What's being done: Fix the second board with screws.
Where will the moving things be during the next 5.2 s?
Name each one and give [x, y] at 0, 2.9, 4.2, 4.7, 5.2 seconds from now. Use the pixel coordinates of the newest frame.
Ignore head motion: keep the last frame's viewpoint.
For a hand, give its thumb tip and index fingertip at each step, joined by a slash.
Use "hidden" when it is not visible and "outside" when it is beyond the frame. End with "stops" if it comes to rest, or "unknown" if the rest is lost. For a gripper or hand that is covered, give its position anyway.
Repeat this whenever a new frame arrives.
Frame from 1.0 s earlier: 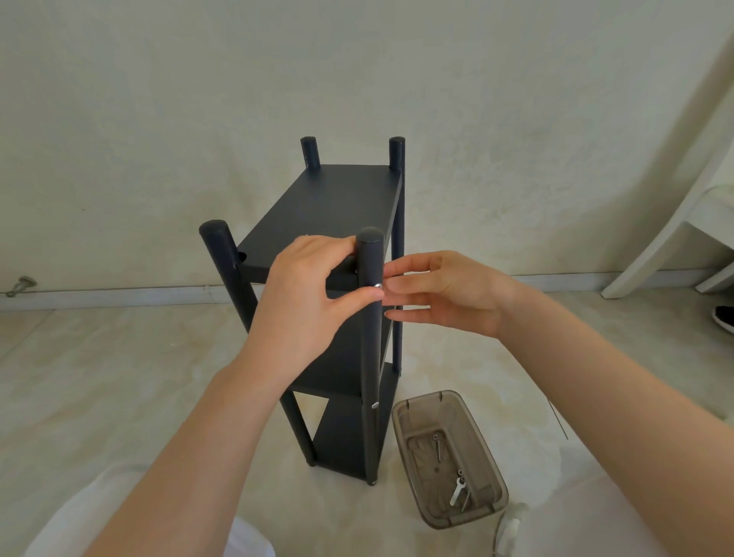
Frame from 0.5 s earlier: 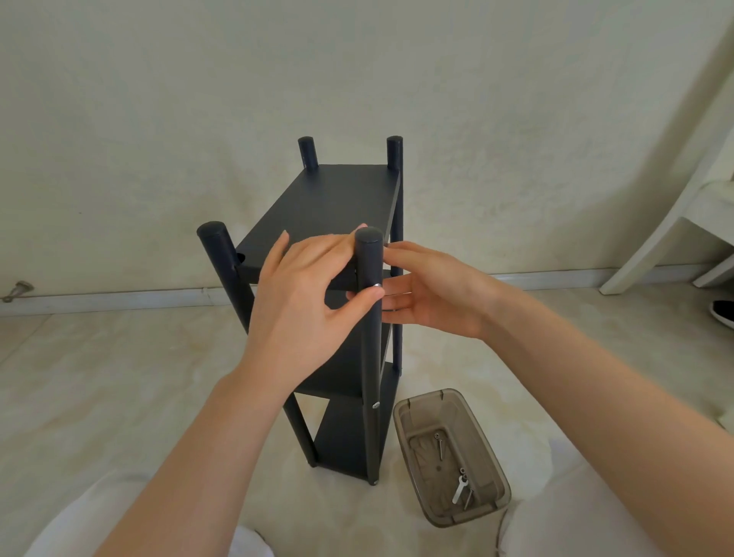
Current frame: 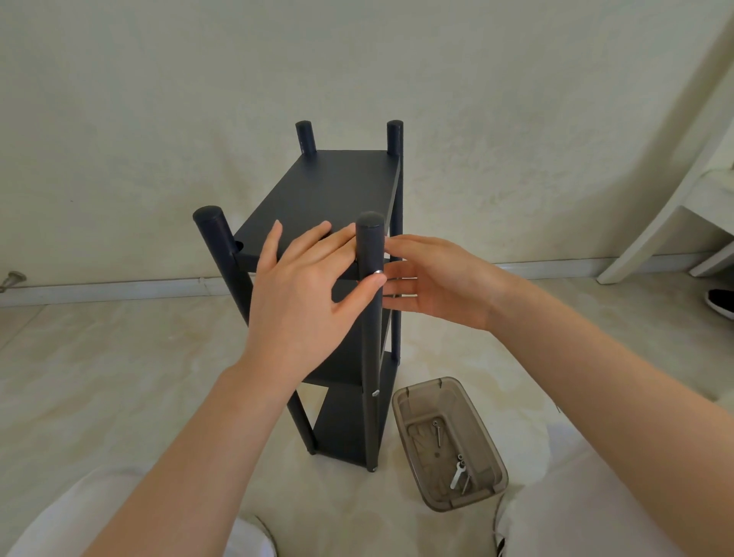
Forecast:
black three-tier shelf rack: [344, 339] [344, 339] [323, 317] [316, 335] [292, 346]
left hand: [379, 273]/[362, 249] [384, 264]/[353, 263] [371, 262]/[354, 243] [370, 265]/[346, 250] [292, 262]/[275, 251]
right hand: [374, 243]/[363, 252] [421, 433]/[420, 434] [373, 295]/[348, 319] [371, 303]/[354, 332] [326, 285]/[312, 309]

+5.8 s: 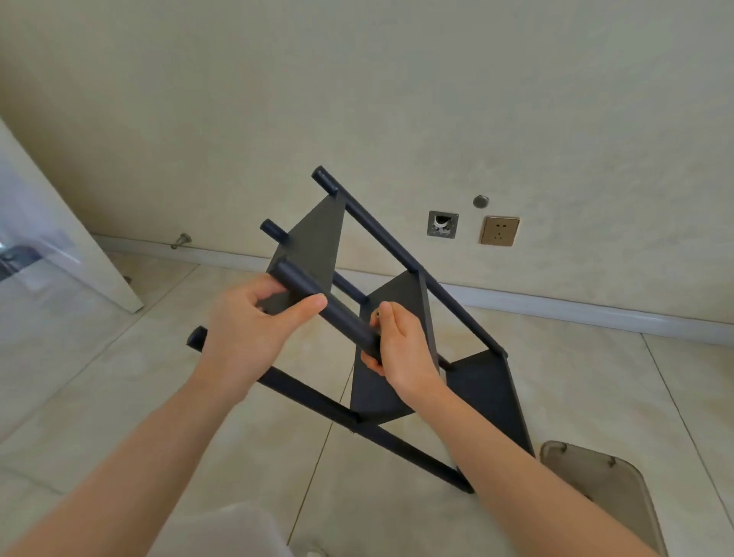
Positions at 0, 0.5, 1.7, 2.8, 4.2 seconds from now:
black three-tier shelf rack: [392, 345] [368, 358] [379, 382] [383, 386] [383, 379]
left hand: [325, 298]/[315, 290] [269, 392]/[264, 378] [299, 458]/[296, 442] [305, 458]/[292, 449] [308, 470]/[307, 423]
right hand: [383, 308]/[372, 326] [333, 367]/[329, 377] [346, 411]/[348, 429] [312, 332]/[316, 348] [313, 437]/[307, 443]

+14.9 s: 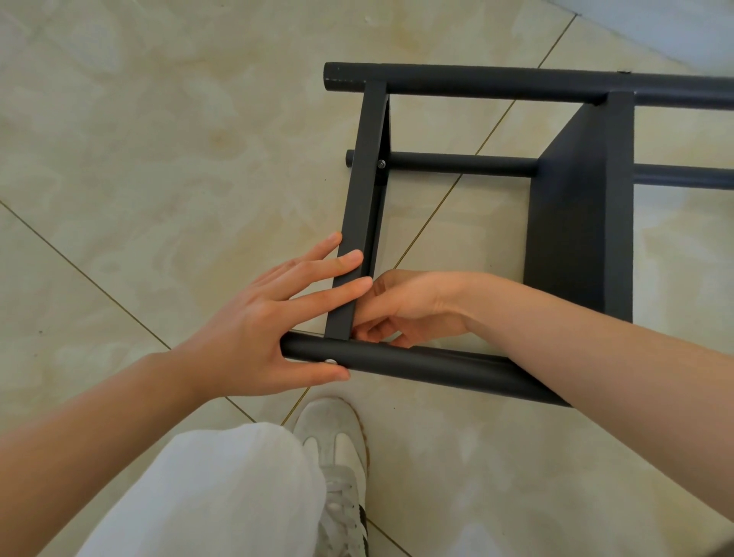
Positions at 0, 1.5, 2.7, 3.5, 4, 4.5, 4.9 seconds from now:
black three-tier shelf rack: [580, 231] [580, 231] [592, 250] [627, 244] outside hidden hidden
left hand: [350, 359]/[360, 276] [350, 359]/[362, 275] [353, 367]/[334, 264] [354, 313]/[350, 304] unknown
right hand: [342, 330]/[340, 339] [343, 331]/[346, 343] [407, 339]/[395, 342] [476, 359]/[421, 318] outside unknown

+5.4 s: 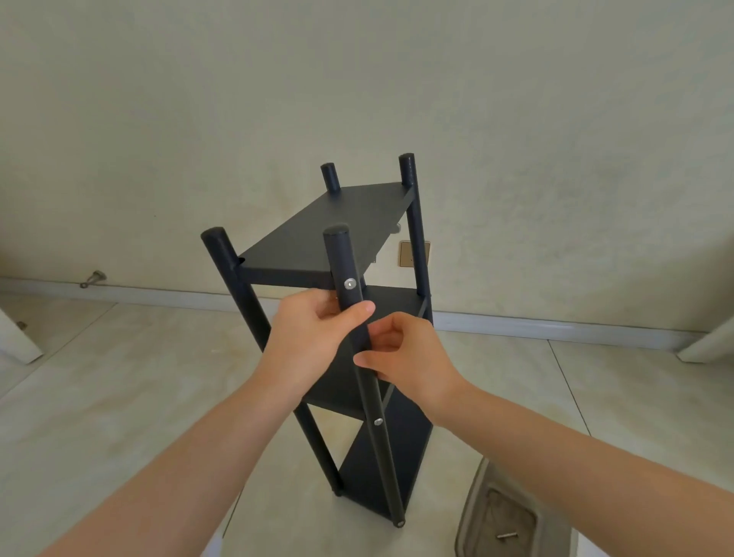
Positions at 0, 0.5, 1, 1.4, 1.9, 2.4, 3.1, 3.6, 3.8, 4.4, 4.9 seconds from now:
black three-tier shelf rack: [361, 350] [338, 355] [324, 368] [328, 366] [357, 371] [371, 371] [378, 371] [396, 373] stops
left hand: [366, 301]/[362, 305] [306, 305]/[295, 301] [242, 316]/[232, 327] [232, 301]/[217, 318] [251, 291]/[245, 284] [312, 356]/[298, 375] [466, 298]/[482, 281] [462, 306]/[475, 288] [459, 308]/[472, 290] [465, 304]/[477, 289] [468, 308]/[481, 296]
right hand: [353, 353]/[363, 333] [418, 312]/[420, 299] [408, 295]/[411, 289] [418, 311]/[424, 315] [443, 338]/[443, 346] [466, 332]/[469, 311] [486, 286]/[474, 265] [487, 283]/[482, 260] [485, 284]/[481, 262] [488, 285]/[482, 266] [533, 298]/[526, 293]

